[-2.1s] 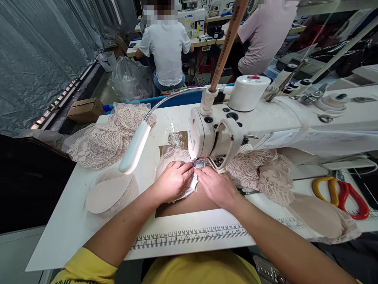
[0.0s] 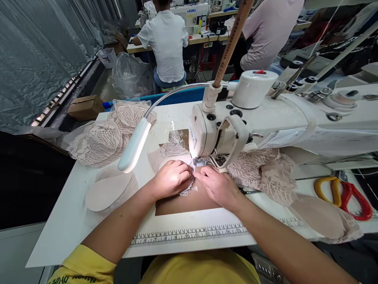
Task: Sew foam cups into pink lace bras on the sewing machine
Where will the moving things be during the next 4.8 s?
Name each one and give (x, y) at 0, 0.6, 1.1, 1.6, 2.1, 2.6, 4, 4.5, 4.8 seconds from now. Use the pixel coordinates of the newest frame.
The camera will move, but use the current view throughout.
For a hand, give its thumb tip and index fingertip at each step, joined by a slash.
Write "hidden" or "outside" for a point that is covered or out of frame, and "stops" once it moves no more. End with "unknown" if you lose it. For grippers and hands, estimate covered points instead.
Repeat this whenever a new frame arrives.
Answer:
foam bra cup with pink lace: (173, 163) (173, 165) (174, 164) (173, 164) (171, 162) (170, 160) (154, 153) stops
foam bra cup with pink lace: (109, 192) (109, 192) (109, 192) (109, 192) (109, 192) (109, 192) (96, 212) (185, 217) (185, 196)
left hand: (192, 180)/(190, 178) (194, 179)/(194, 176) (192, 181)/(193, 174) (193, 184)/(196, 179) (192, 182)/(195, 177) (191, 179)/(195, 174) (101, 192)/(95, 194) (181, 202)/(181, 188) (178, 169)/(179, 171)
right hand: (205, 177)/(194, 174) (207, 179)/(196, 176) (207, 175)/(196, 170) (204, 178)/(195, 174) (206, 174)/(197, 169) (205, 176)/(195, 172) (202, 177)/(194, 171) (204, 180)/(198, 180) (200, 188)/(202, 194)

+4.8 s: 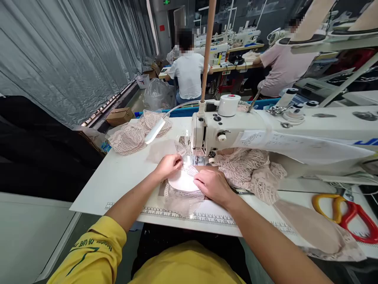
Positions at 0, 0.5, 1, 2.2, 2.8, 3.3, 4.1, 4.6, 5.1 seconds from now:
foam bra cup with pink lace: (184, 182) (184, 186) (186, 185) (181, 177) (180, 174) (178, 173) (179, 171) (180, 168) (181, 164)
left hand: (181, 163)/(182, 165) (189, 176)/(190, 175) (192, 177)/(196, 167) (190, 172)/(195, 170) (187, 167)/(193, 165) (188, 173)/(198, 168) (189, 171)/(198, 167) (188, 170)/(197, 167) (190, 167)/(196, 162)
right hand: (197, 179)/(198, 185) (196, 176)/(198, 178) (198, 175)/(196, 168) (206, 170)/(199, 170) (204, 173)/(196, 171) (205, 169)/(199, 167) stops

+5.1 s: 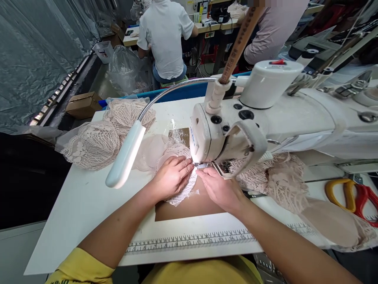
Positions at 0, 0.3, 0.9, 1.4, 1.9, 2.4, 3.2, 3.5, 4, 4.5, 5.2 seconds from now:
foam bra cup with pink lace: (177, 174) (176, 171) (176, 166) stops
left hand: (190, 176)/(196, 166) (191, 181)/(196, 169) (187, 180)/(184, 184) (190, 186)/(196, 177) (190, 186)/(196, 174) (184, 187)/(193, 182) (188, 184)/(186, 188) (190, 188)/(189, 187) (190, 183)/(186, 188) (190, 182)/(181, 190) (190, 188)/(191, 189)
right hand: (207, 177)/(197, 170) (207, 177)/(198, 170) (209, 180)/(198, 174) (210, 183)/(197, 178) (210, 179)/(197, 171) (208, 190)/(195, 187) (207, 191)/(195, 190) (206, 190)/(196, 191) (207, 190)/(195, 190) (199, 186)/(196, 185) (199, 188)/(197, 191)

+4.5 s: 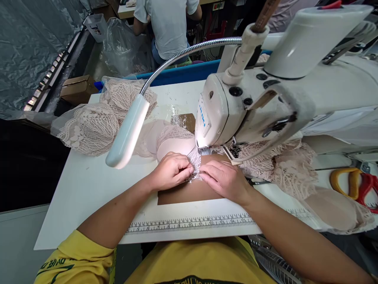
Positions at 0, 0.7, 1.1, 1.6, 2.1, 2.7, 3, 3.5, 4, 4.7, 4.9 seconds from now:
foam bra cup with pink lace: (177, 151) (177, 150) (177, 150) (177, 150) (179, 149) (178, 146) (177, 144) (174, 142) (178, 161) (177, 158) (177, 156)
left hand: (194, 168)/(184, 176) (193, 174)/(194, 175) (193, 176)/(194, 174) (192, 175)/(195, 172) (195, 168)/(201, 158) (196, 167)/(202, 158) (194, 164)/(200, 159) (192, 160)/(198, 152) (192, 169)/(189, 160) (197, 169)/(202, 158) (197, 168)/(202, 158)
right hand: (203, 173)/(199, 171) (202, 174)/(200, 177) (205, 178)/(199, 179) (208, 180)/(200, 179) (209, 178)/(204, 181) (213, 169)/(204, 170) (212, 164)/(202, 159) (213, 165)/(200, 158) (213, 165)/(201, 158) (213, 165)/(202, 161) (211, 168)/(203, 167)

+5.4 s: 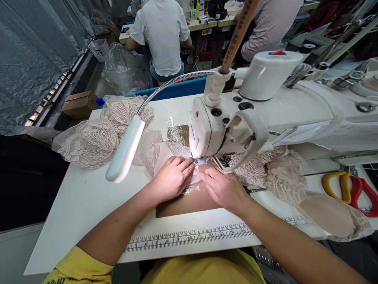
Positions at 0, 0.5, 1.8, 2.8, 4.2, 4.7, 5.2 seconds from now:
foam bra cup with pink lace: (171, 161) (169, 159) (184, 196) (182, 216) (183, 214) (185, 217) (189, 216)
small dark thread snips: (255, 189) (255, 189) (242, 187) (219, 187) (210, 188) (206, 190) (208, 187)
left hand: (191, 176)/(197, 166) (188, 172)/(194, 164) (189, 227)/(204, 229) (199, 191)/(190, 191) (193, 192)/(192, 191) (197, 195)/(194, 198) (186, 196)/(189, 184)
right hand: (208, 178)/(197, 173) (207, 178)/(197, 174) (256, 191)/(238, 180) (222, 190)/(208, 178) (206, 190)/(199, 184) (200, 190)/(194, 188) (199, 187)/(200, 190)

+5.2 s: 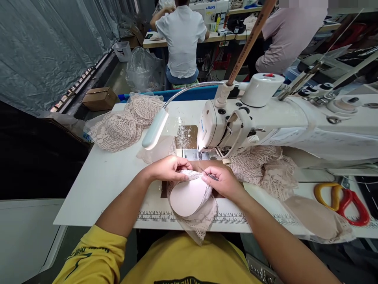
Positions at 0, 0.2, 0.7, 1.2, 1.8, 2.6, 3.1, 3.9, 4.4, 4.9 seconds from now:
foam bra cup with pink lace: (161, 150) (161, 150) (161, 150) (161, 150) (161, 150) (161, 150) (161, 150) (164, 182) (164, 191) (168, 191)
foam bra cup with pink lace: (190, 197) (189, 198) (190, 200) (190, 200) (196, 198) (191, 205) (192, 204) (211, 204) stops
small dark thread snips: (209, 175) (209, 176) (210, 178) (207, 176) (215, 176) (202, 180) (203, 175) (210, 173) (196, 169) (199, 166)
left hand: (189, 180)/(193, 173) (193, 181)/(195, 173) (202, 181)/(201, 183) (205, 182)/(200, 185) (186, 185)/(189, 178) (199, 185)/(195, 188) (198, 185)/(198, 186) (180, 165)/(178, 164) (190, 179)/(191, 168) (190, 174)/(188, 176)
right hand: (201, 175)/(202, 179) (202, 177)/(201, 179) (205, 179)/(200, 175) (200, 178)/(197, 166) (211, 185)/(205, 185) (198, 184)/(193, 180) (204, 177)/(199, 173) (203, 178)/(199, 168) (189, 171)/(191, 178) (199, 169)/(193, 163)

